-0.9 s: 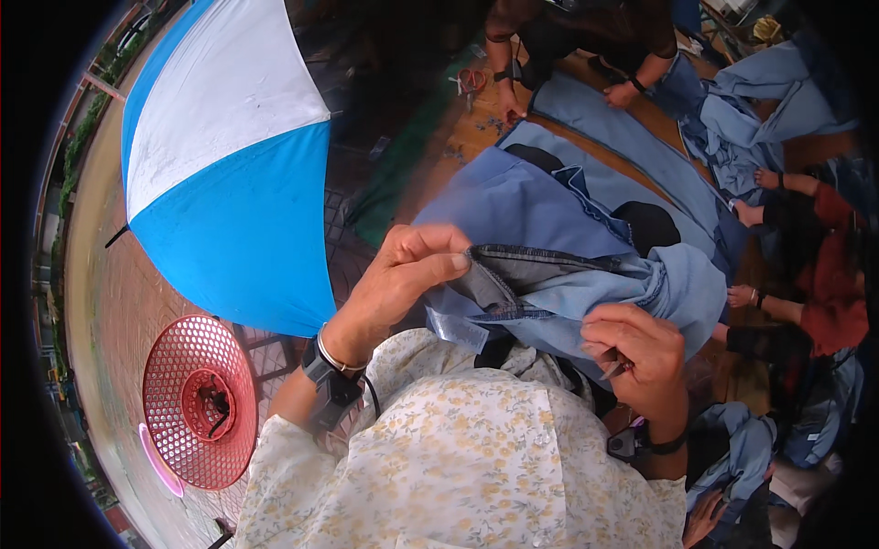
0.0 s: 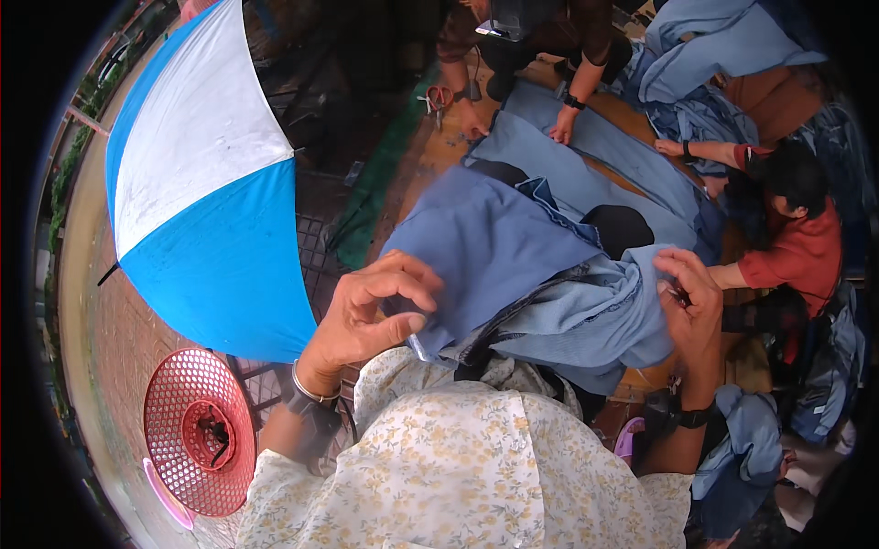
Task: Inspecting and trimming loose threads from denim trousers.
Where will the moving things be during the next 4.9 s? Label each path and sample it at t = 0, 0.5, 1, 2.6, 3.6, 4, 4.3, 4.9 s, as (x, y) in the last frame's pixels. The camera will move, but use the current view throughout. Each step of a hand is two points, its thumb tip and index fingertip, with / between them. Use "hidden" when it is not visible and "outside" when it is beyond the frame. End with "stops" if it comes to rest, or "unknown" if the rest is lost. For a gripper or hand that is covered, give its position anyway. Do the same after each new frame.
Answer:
blue denim trousers: (533, 281) (521, 273) (527, 276) (653, 149) (578, 240) (579, 209) (530, 251) (518, 263)
small thread snips: (679, 294) (667, 260) (679, 244) hidden hidden (803, 310) (753, 311) (758, 360)
left hand: (426, 343)/(431, 326) (401, 259)/(402, 238) (400, 224)/(426, 226) unknown
right hand: (669, 290)/(662, 265) (647, 257)/(648, 238) (662, 245)/(672, 246) unknown

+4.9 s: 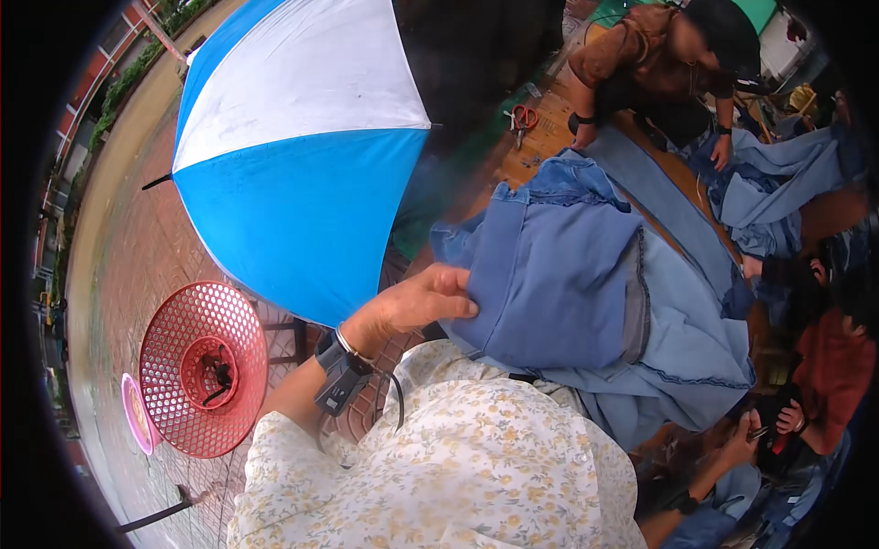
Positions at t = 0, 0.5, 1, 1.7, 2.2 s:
blue denim trousers: (597, 295) (588, 294) (584, 294) (577, 294) (577, 298)
small thread snips: (755, 432) (672, 320) (633, 346) (610, 374) (609, 383)
left hand: (476, 311)/(499, 299) (474, 340)/(487, 339) (466, 355)/(464, 360) (490, 247)/(498, 254) (509, 243)/(520, 243)
right hand: (744, 413)/(750, 409) (648, 309)/(660, 294) (614, 344)/(623, 339) (597, 382)/(599, 371) (596, 392)/(600, 383)

